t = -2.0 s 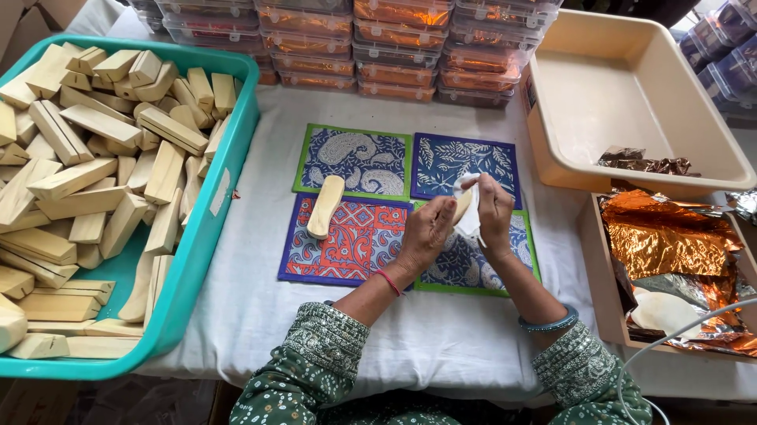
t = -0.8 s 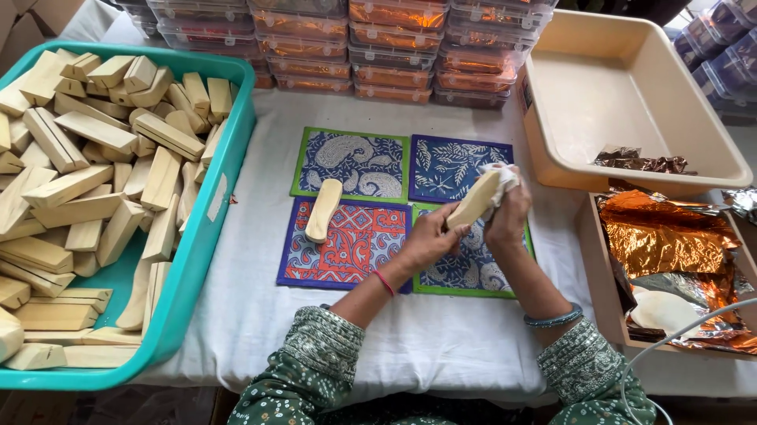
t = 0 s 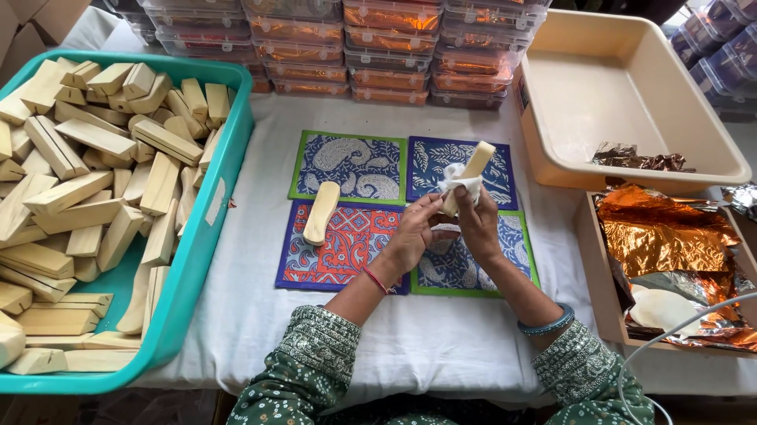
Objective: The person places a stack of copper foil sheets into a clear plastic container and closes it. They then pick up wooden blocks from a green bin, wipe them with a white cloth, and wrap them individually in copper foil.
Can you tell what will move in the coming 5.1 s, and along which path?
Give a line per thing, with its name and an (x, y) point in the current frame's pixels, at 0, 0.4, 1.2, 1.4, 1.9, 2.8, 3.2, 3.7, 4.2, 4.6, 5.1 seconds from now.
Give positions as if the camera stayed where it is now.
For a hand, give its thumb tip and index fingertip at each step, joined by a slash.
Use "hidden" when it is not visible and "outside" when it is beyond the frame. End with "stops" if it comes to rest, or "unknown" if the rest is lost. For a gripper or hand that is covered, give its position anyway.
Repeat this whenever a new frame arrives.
pale wooden block: (468, 178) (440, 175) (451, 187) (448, 189) (459, 194) (462, 188) (460, 175) (434, 198) (467, 198) (435, 194) (448, 179)
white cloth: (460, 183) (461, 192) (480, 166) (472, 165) (495, 173) (488, 183) (470, 200) (474, 187) (529, 161) (464, 187) (506, 172)
left hand: (440, 202)/(451, 199) (431, 194)/(436, 182) (446, 207)/(443, 179) (452, 213)/(435, 170) (450, 209)/(438, 169) (448, 204)/(442, 194) (438, 194)/(436, 198) (424, 179)/(425, 172) (463, 216)/(452, 187) (449, 205)/(435, 183) (440, 194)/(428, 181)
right hand: (459, 188)/(453, 184) (456, 192)/(457, 191) (481, 176)/(479, 155) (469, 182)/(467, 161) (491, 170)/(488, 172) (499, 172)/(479, 167) (457, 191)/(446, 187) (449, 195)/(451, 187) (530, 159)/(523, 156) (449, 190)/(453, 170) (498, 168)/(490, 164)

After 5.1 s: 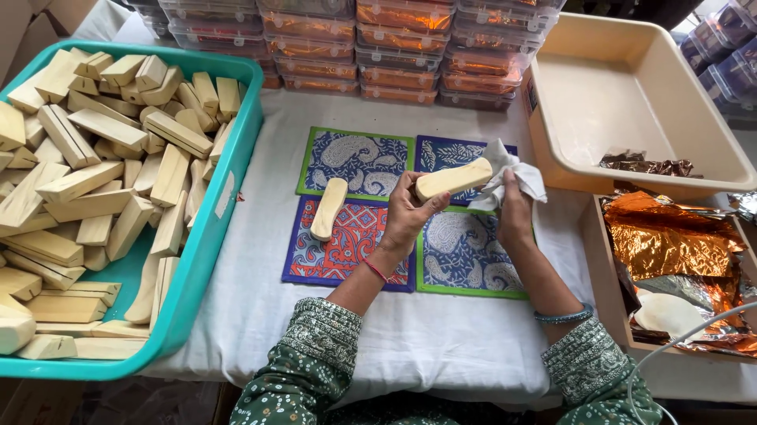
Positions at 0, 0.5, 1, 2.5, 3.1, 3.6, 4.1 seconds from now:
pale wooden block: (454, 179) (461, 187) hidden (440, 196) (426, 184) (430, 187) (439, 202)
white cloth: (511, 175) (486, 176) (454, 187) (463, 189) (420, 219) (421, 217) (462, 186)
left hand: (446, 194)/(434, 181) (465, 219)/(438, 184) (446, 193)/(448, 172) (438, 189)/(442, 192) (392, 172)/(431, 173) (398, 176)/(437, 182) (429, 184)/(446, 194)
right hand: (503, 171)/(496, 166) (484, 183)/(473, 174) (479, 183)/(481, 190) (466, 191)/(464, 193) (428, 235)/(422, 219) (434, 231)/(427, 211) (469, 192)/(466, 181)

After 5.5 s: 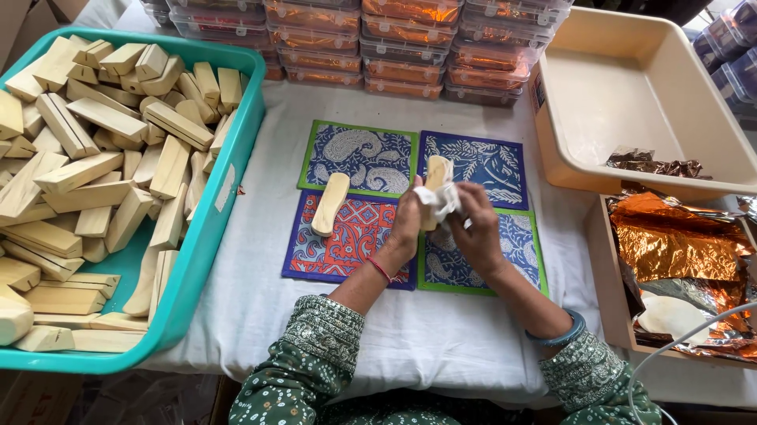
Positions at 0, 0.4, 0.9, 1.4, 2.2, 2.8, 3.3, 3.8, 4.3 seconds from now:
pale wooden block: (434, 187) (430, 178) (425, 183) (441, 182) (461, 199) (462, 169) (465, 186) (470, 169) (442, 190)
white cloth: (441, 204) (425, 214) (415, 228) (443, 213) (470, 181) (461, 204) (497, 175) (482, 180) (468, 200)
left hand: (414, 177)/(440, 185) (411, 178)/(432, 181) (397, 171)/(433, 173) (433, 191)/(419, 158) (460, 205)/(472, 197) (457, 210)/(453, 174) (451, 199)/(456, 186) (448, 191)/(453, 192) (437, 171)/(431, 164)
right hand: (448, 209)/(449, 192) (438, 228)/(431, 206) (431, 239)/(421, 217) (441, 221)/(448, 184) (478, 194)/(478, 176) (476, 196)/(471, 178) (497, 174)/(500, 162) (482, 187)/(479, 175) (455, 207)/(451, 202)

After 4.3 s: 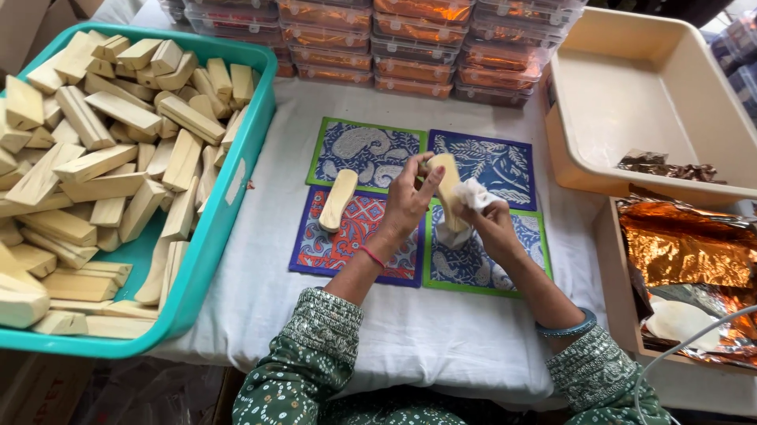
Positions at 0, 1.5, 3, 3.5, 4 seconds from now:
pale wooden block: (447, 189) (370, 195) (375, 227) stops
left hand: (443, 171)/(437, 163) (370, 224)/(371, 209) (634, 262)/(656, 264) (662, 239)/(661, 237) (629, 292)/(664, 274)
right hand: (459, 207)/(455, 202) (490, 200)/(489, 183) (531, 268)/(554, 247) (529, 273)/(541, 254) (529, 272)/(539, 253)

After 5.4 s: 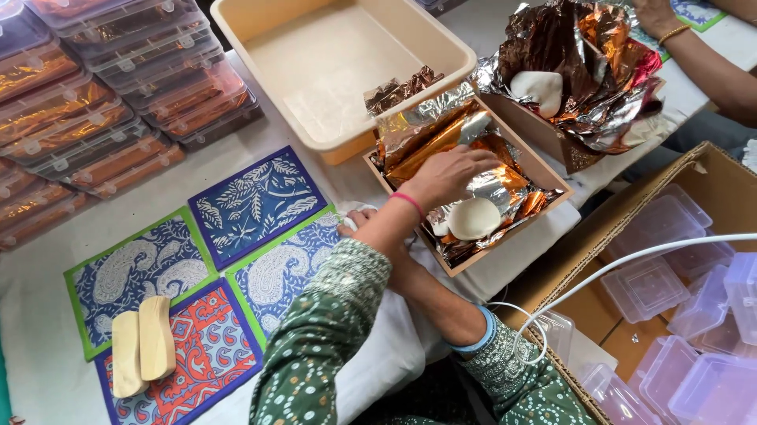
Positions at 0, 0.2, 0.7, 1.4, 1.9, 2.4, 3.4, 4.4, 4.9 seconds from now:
white cloth: (348, 223) (349, 217) (350, 217) (350, 216) (350, 217) (328, 236) (255, 301) stops
copper foil sheet: hidden hidden (496, 187) (490, 179) (492, 180) (449, 163) (206, 308) (243, 271) (250, 282)
left hand: (472, 190)/(499, 164) (476, 187)/(518, 176) (484, 189)/(504, 185) (472, 176)/(491, 175) (480, 181)/(480, 184) (451, 116)/(449, 103) (195, 250)/(198, 244) (222, 294)/(214, 272) (274, 283)/(245, 255)
right hand: (346, 249)/(340, 225) (343, 253)/(340, 226) (344, 257)/(341, 228) (345, 253)/(339, 229) (344, 253)/(338, 227) (342, 249)/(337, 221) (226, 359)/(209, 283) (264, 227)/(258, 223) (260, 246)/(249, 219)

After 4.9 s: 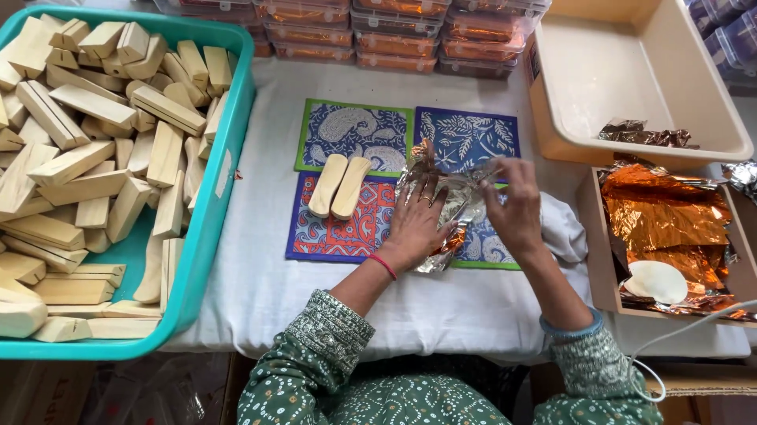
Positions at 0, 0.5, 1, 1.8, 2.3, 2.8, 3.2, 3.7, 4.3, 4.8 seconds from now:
pale wooden block: (350, 187) (350, 187) (350, 187) (357, 195) (436, 158) (451, 172) (455, 175) (455, 173) (451, 172) (451, 184)
copper foil sheet: (444, 207) (453, 213) (451, 216) (459, 211) (459, 215) (457, 219) (451, 212) (453, 213) (452, 213) (447, 224)
left hand: (455, 221)/(444, 184) (444, 203)/(440, 182) (464, 217)/(451, 178) (455, 215)/(455, 179) (467, 219)/(449, 185) (462, 220)/(442, 183) (439, 194)/(424, 176) (445, 210)/(442, 191) (448, 212)/(445, 185) (440, 198)/(445, 154)
right hand: (484, 185)/(494, 159) (460, 205)/(469, 173) (466, 203)/(467, 172) (371, 197)/(354, 177) (434, 175)/(435, 154) (466, 187)/(461, 163) (467, 188)/(464, 165) (464, 186)/(465, 165) (462, 167)/(458, 157) (463, 185)/(460, 177)

